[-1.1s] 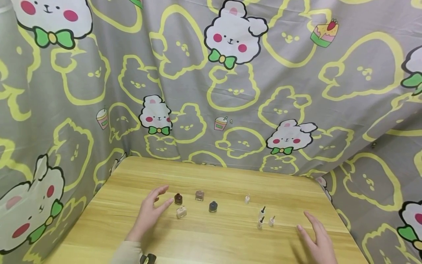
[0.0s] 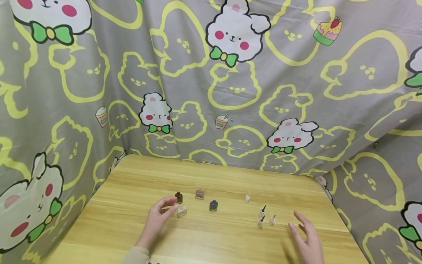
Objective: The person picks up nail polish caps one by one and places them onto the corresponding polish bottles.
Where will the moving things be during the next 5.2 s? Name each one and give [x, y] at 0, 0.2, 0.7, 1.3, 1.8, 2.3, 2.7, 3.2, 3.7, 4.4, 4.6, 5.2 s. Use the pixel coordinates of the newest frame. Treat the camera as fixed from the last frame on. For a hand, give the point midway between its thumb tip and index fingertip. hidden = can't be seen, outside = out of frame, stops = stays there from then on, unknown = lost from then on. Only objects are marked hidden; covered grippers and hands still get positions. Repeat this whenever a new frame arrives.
left hand: [176, 204] [179, 205] [181, 206] [181, 207] [182, 211] stops
right hand: [294, 220] [293, 220] [292, 219] [285, 214] [265, 209] [245, 207] [246, 205] [248, 201] [249, 198] [249, 199] [248, 199] [245, 201]

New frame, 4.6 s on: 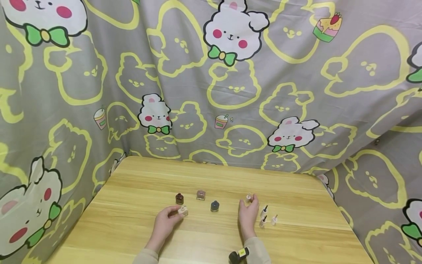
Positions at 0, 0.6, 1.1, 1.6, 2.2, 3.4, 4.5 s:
cream nail polish bottle: [183, 211] [183, 211] [183, 211] [184, 212] [184, 212] [190, 213] [204, 206]
white cap with pale brush: [249, 198] [246, 199] [244, 199] [243, 199] [241, 200] stops
left hand: [182, 214] [181, 214] [182, 214] [183, 216] [183, 216] [191, 215] [205, 207]
right hand: [249, 199] [246, 201] [244, 201] [244, 202] [243, 202] [241, 203] [239, 203]

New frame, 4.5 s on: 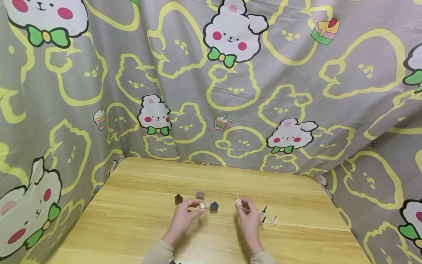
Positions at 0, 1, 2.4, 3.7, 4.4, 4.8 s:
cream nail polish bottle: [204, 206] [211, 208] [213, 209] [213, 211] stops
white cap with pale brush: [239, 202] [238, 204] [231, 209] [230, 211] [228, 211] [225, 212]
left hand: [204, 207] [211, 210] [214, 212] [215, 213] stops
right hand: [239, 204] [237, 206] [230, 210] [228, 213] [225, 214] [224, 213]

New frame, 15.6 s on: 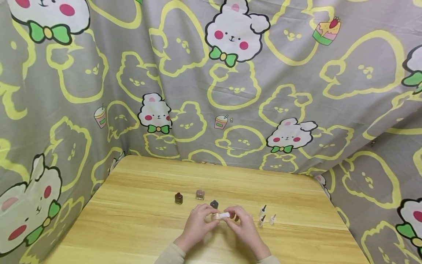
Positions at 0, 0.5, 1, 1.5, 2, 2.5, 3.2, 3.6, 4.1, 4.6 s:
cream nail polish bottle: [217, 216] [217, 217] [218, 218] [218, 218] [216, 216] [209, 209] [191, 196] [178, 191] [166, 188] [158, 193]
white cap with pale brush: [225, 215] [226, 216] [226, 216] [226, 217] [225, 214] [217, 206] [197, 192] [183, 186] [169, 183] [160, 188]
left hand: [220, 220] [220, 221] [221, 221] [220, 222] [219, 219] [212, 212] [193, 198] [180, 192] [166, 189] [157, 194]
right hand: [224, 218] [226, 219] [227, 220] [227, 219] [225, 218] [227, 213] [237, 216] [245, 217] [264, 218] [284, 218]

